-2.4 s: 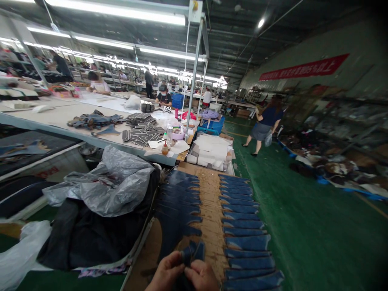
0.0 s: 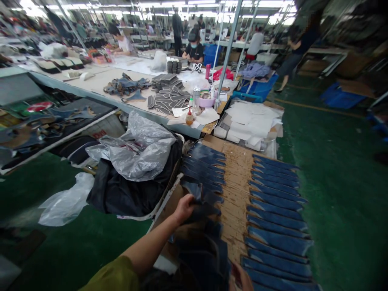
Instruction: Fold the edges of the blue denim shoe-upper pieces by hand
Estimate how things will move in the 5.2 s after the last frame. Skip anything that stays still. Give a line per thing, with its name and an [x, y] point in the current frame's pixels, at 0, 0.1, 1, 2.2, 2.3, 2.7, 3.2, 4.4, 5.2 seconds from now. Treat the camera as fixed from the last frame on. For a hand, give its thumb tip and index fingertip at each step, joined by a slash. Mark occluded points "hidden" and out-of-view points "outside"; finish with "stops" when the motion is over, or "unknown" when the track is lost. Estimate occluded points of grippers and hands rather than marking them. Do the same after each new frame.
blue denim shoe-upper piece with tan lining: [200, 230] [203, 234] [202, 237] [192, 242] [190, 240] [191, 236] [194, 237] [198, 237] [198, 237]
left hand: [196, 205]/[193, 204] [198, 211]/[196, 212] [193, 237]/[196, 233] [180, 257]/[184, 260] [179, 256]/[182, 258] [185, 254]/[186, 248] [188, 262]/[190, 258] [191, 269]/[190, 265] [189, 257]/[182, 264]

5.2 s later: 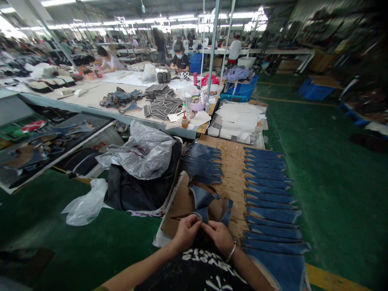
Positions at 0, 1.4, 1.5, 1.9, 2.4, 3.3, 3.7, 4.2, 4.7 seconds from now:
blue denim shoe-upper piece with tan lining: [206, 208] [189, 206] [202, 209] [207, 214] [202, 208] [201, 206] [201, 206] [203, 207] [208, 212]
left hand: [202, 222]/[197, 228] [182, 178]/[195, 184] [187, 185]/[200, 192] [208, 224]/[210, 215] [200, 207]/[202, 209] [201, 215]/[203, 213] [205, 222]/[203, 223] [208, 226]/[206, 226] [210, 223]/[207, 225]
right hand: [202, 224]/[204, 233] [209, 219]/[203, 223] [217, 209]/[209, 208] [211, 208]/[206, 206] [209, 222]/[201, 212] [206, 217]/[204, 216] [211, 219]/[206, 217] [212, 217]/[211, 222] [218, 219]/[216, 224]

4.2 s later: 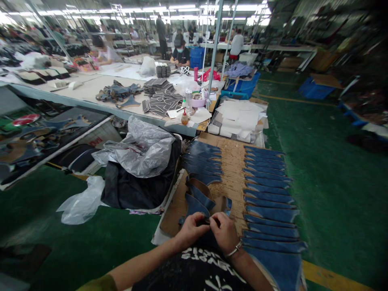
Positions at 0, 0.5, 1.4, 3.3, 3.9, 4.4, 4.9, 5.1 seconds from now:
blue denim shoe-upper piece with tan lining: [204, 207] [209, 213] [218, 222] [210, 210] [210, 209] [213, 213] [220, 219] [216, 219]
left hand: [209, 227]/[207, 226] [211, 224]/[207, 225] [221, 236]/[216, 234] unknown
right hand: [212, 218]/[212, 223] [219, 220]/[216, 224] [229, 229]/[220, 234] [220, 254]/[219, 256] [227, 243]/[223, 243] [234, 232]/[228, 226] [223, 218]/[216, 219] [220, 223]/[214, 219]

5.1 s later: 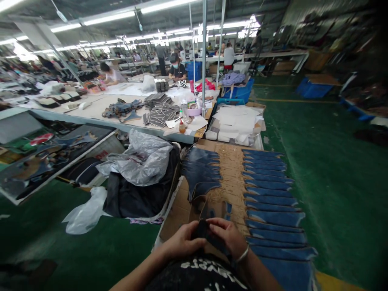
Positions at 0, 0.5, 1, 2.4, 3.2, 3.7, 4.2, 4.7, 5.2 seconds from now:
blue denim shoe-upper piece with tan lining: [207, 222] [202, 217] [203, 216] [207, 222] [205, 217] [207, 220] [222, 231] [216, 212] [216, 226]
left hand: [207, 243]/[209, 234] [201, 230]/[198, 238] [197, 232]/[197, 236] [205, 235]/[201, 242] [201, 230]/[193, 236] [200, 244]/[204, 238] [209, 234]/[206, 243] [212, 185]/[222, 193] [214, 239]/[215, 211]
right hand: [210, 225]/[206, 223] [204, 230]/[203, 236] [202, 231]/[200, 237] [206, 234]/[208, 244] [199, 231]/[205, 243] [206, 230]/[205, 239] unknown

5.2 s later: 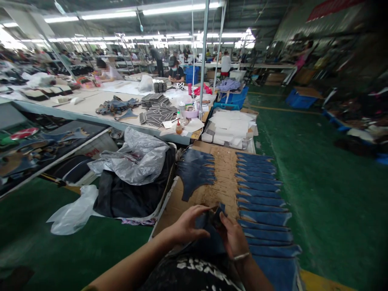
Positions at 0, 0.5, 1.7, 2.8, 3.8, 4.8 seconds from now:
blue denim shoe-upper piece with tan lining: [211, 222] [209, 218] [200, 214] [206, 224] [199, 217] [205, 226]
left hand: [209, 234]/[210, 208] [191, 209]/[189, 211] [212, 226]/[211, 231] [209, 230]/[210, 234] [207, 230]/[205, 234] [182, 206]/[180, 202]
right hand: [221, 213]/[214, 214] [236, 214]/[232, 216] [216, 224]/[216, 228] [221, 232]/[220, 243] [207, 229]/[206, 239] unknown

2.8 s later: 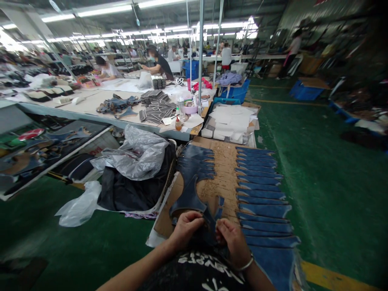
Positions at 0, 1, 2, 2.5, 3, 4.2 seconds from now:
blue denim shoe-upper piece with tan lining: [201, 214] [195, 208] [204, 219] [201, 208] [192, 200] [205, 212]
left hand: [204, 220]/[205, 224] [203, 220]/[200, 224] [181, 200]/[179, 196] [184, 191]/[185, 191] [176, 191]/[179, 183] [201, 213]/[203, 211]
right hand: [215, 222]/[215, 232] [202, 219]/[201, 228] unknown

